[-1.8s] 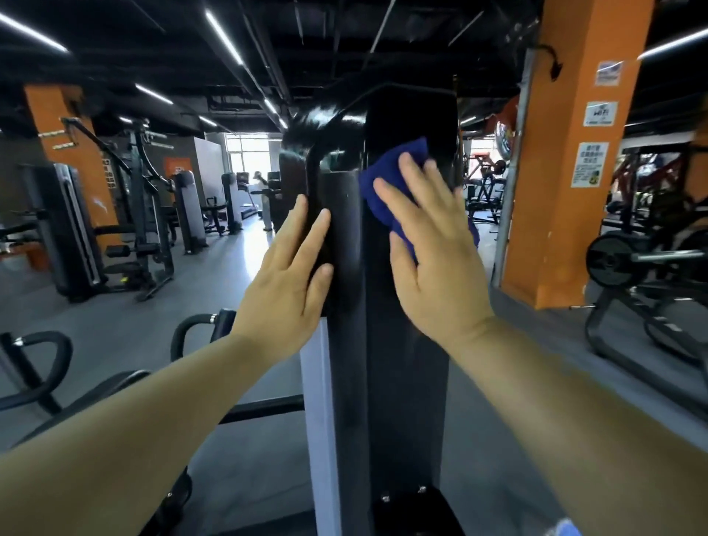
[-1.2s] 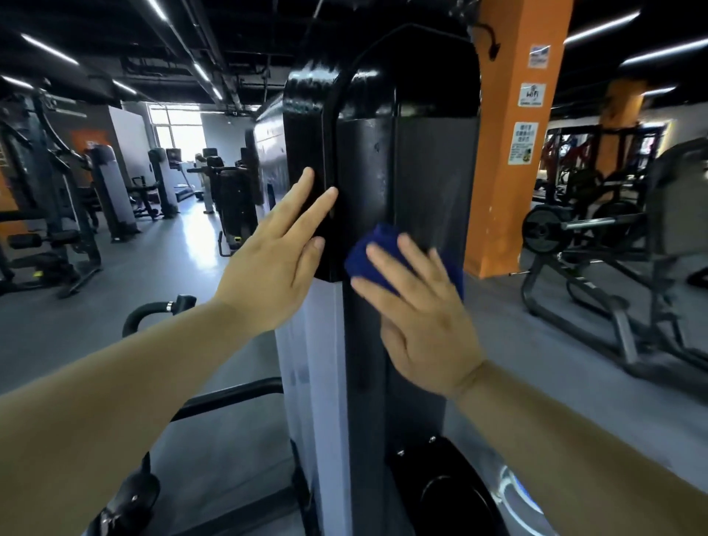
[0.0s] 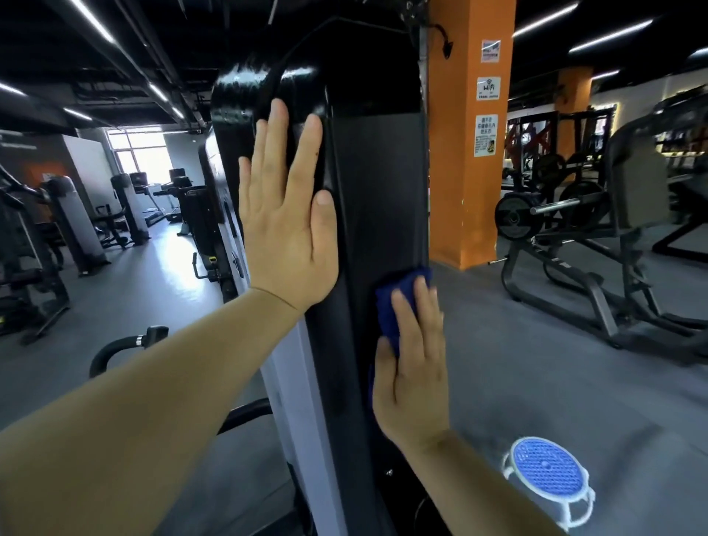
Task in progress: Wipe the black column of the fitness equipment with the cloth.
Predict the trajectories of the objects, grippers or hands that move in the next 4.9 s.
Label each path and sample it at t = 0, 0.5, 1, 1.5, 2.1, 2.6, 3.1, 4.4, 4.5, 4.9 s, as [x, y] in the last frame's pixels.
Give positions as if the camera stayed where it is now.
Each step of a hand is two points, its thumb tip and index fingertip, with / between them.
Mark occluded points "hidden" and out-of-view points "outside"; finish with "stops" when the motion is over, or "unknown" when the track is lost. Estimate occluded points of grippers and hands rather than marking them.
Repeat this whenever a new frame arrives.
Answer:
blue cloth: [398, 309] [405, 324] [418, 323] [425, 334] [442, 326] [421, 351] [417, 382] [428, 344] [426, 264] [446, 352]
left hand: [316, 181]/[301, 119] [327, 250]/[310, 194] [324, 254]/[306, 197] [324, 254]/[304, 200] [326, 255]/[312, 200] [324, 265]/[306, 201] [335, 295]/[312, 234] [343, 211]/[324, 138] [356, 171]/[335, 89] [369, 112]/[342, 43]
right hand: [385, 335]/[393, 282] [390, 339]/[406, 288] [408, 328]/[422, 279] [405, 341]/[437, 291] [422, 311]/[462, 265] [410, 348]/[451, 305] [411, 375]/[440, 332] [429, 315]/[424, 293] [428, 233]/[422, 208] [430, 350]/[437, 306]

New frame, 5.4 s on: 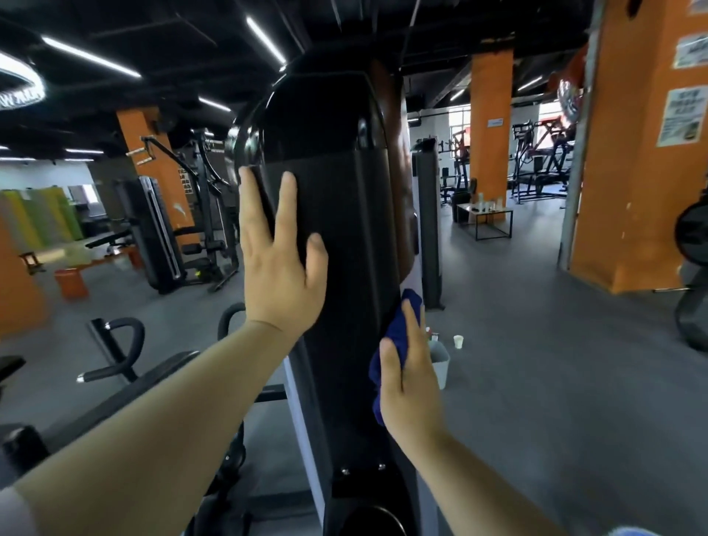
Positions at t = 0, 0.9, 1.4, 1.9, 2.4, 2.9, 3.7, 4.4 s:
blue cloth: [395, 340] [368, 165] [383, 83] [381, 89] [371, 120] [348, 189] [312, 335] [307, 312]
left hand: [310, 230]/[283, 173] [291, 222]/[266, 160] [314, 61]/[305, 21] [317, 82]/[314, 47] [310, 84]/[308, 43] [336, 190]/[337, 156] [320, 328]/[273, 312] [286, 307]/[261, 281]
right hand: [384, 334]/[402, 297] [355, 166]/[375, 111] [371, 53]/[361, 14] [381, 49]/[367, 24] [378, 91]/[339, 50] [401, 62]/[374, 25] [307, 207]/[269, 185] [303, 279]/[275, 268]

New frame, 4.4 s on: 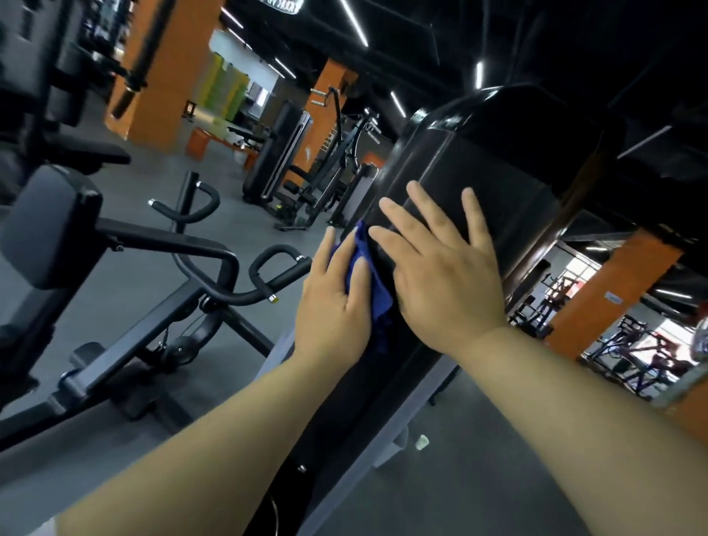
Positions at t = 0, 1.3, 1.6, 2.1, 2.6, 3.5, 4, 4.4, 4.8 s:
blue cloth: [370, 282] [282, 370] [267, 426] [259, 388] [435, 424] [366, 397] [335, 436] [342, 420] [342, 405]
left hand: [361, 261]/[356, 227] [278, 355]/[281, 311] [272, 419]/[263, 371] [254, 363]/[276, 364] [316, 363]/[353, 329] [335, 288]/[386, 274] [352, 289]/[401, 274] [329, 323]/[376, 317] [289, 348]/[336, 333]
right hand: [398, 250]/[379, 225] [341, 320]/[333, 301] [339, 314]/[334, 300] [299, 392]/[299, 354] [439, 408]/[475, 389] [362, 390]/[408, 402] [357, 433]/[400, 433] [356, 417]/[400, 401] [332, 405]/[392, 380]

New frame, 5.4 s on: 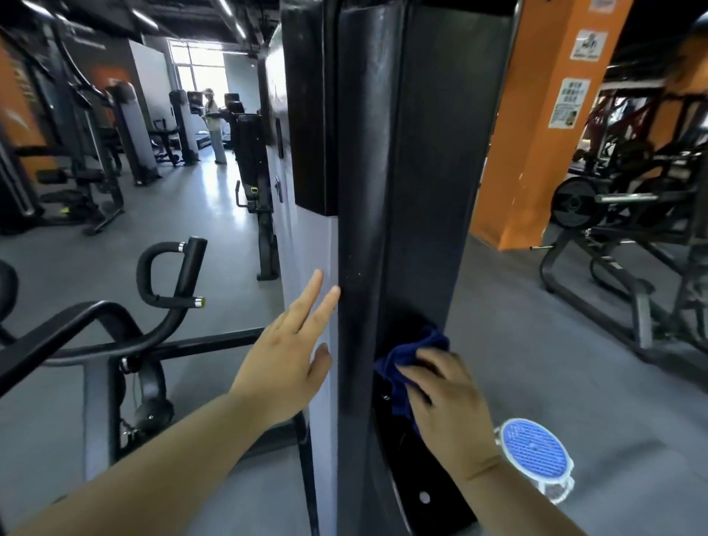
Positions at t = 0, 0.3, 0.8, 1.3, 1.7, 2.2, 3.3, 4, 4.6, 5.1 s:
blue cloth: [407, 367] [391, 268] [381, 273] [369, 275] [360, 360] [352, 368] [349, 321] [375, 402] [330, 331] [329, 380]
left hand: [328, 340]/[333, 282] [319, 346]/[324, 285] [305, 378]/[319, 312] [323, 347]/[311, 295] [310, 354]/[311, 304] [300, 361]/[304, 311] [367, 344]/[346, 311] [365, 393]/[365, 370] [350, 330]/[328, 312] [338, 377]/[328, 354]
right hand: [411, 376]/[400, 361] [399, 261]/[387, 232] [390, 275]/[363, 248] [379, 287]/[361, 239] [385, 372]/[343, 332] [375, 401]/[339, 340] [353, 317]/[344, 289] [341, 287]/[345, 279] [333, 300]/[328, 280] [325, 332]/[320, 308]

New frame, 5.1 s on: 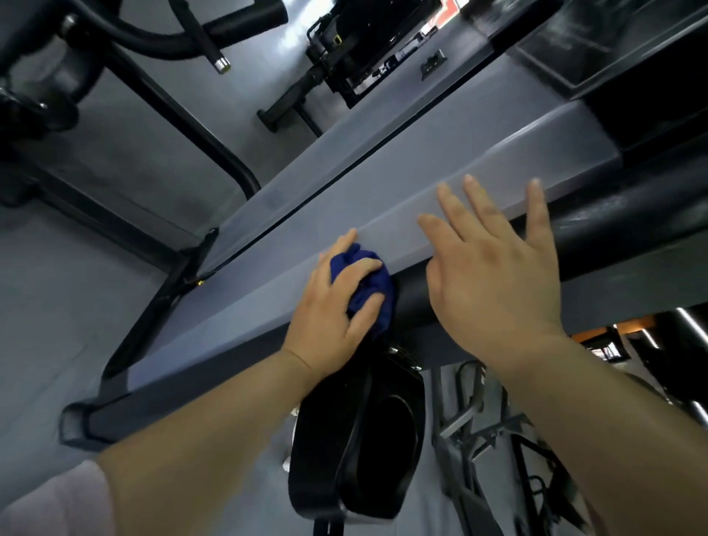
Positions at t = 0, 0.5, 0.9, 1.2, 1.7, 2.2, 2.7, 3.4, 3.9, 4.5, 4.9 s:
blue cloth: [363, 287] [329, 320] [323, 288] [244, 335] [233, 339] [232, 329] [198, 348] [230, 341] [228, 336] [202, 361] [193, 366]
left hand: [379, 296]/[384, 265] [341, 321]/[328, 275] [336, 285]/[320, 242] [249, 324]/[237, 293] [238, 329]/[231, 298] [241, 329]/[237, 294] [205, 354]/[210, 320] [237, 345]/[237, 304] [230, 331]/[232, 300] [210, 364]/[218, 334] [205, 361]/[202, 332]
right hand: [437, 251]/[435, 221] [410, 257]/[410, 236] [380, 267]/[386, 239] [358, 268]/[365, 244] [308, 284]/[307, 269] [280, 302]/[275, 263] [255, 313]/[270, 279] [266, 336]/[269, 312] [263, 336]/[266, 314] [236, 351]/[245, 326] [236, 350]/[244, 326]

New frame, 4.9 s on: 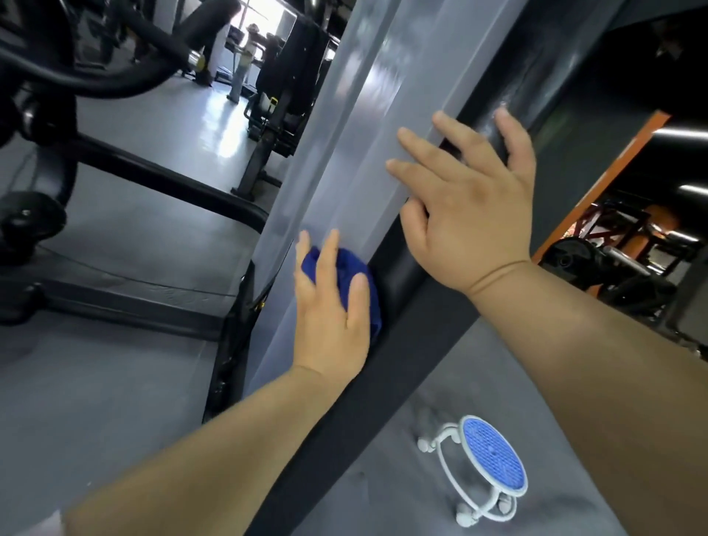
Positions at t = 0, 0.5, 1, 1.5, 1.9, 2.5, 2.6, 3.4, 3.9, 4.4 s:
blue cloth: [345, 287] [335, 332] [564, 198] [525, 226] [520, 232] [494, 270] [543, 187] [384, 372] [393, 382] [473, 298]
left hand: [360, 269]/[336, 225] [354, 320]/[332, 263] [587, 108]/[694, 46] [462, 185]/[468, 90] [463, 188]/[475, 89] [459, 199]/[478, 107] [451, 206]/[471, 111] [385, 271]/[408, 196] [436, 269]/[463, 195] [473, 195]/[508, 121]
right hand: [416, 181]/[401, 160] [427, 183]/[403, 178] [627, 155]/[608, 124] [495, 244]/[555, 184] [502, 239]/[541, 196] [468, 285]/[509, 231] [516, 210]/[553, 151] [394, 396]/[375, 375] [400, 413]/[385, 399] [461, 336]/[464, 305]

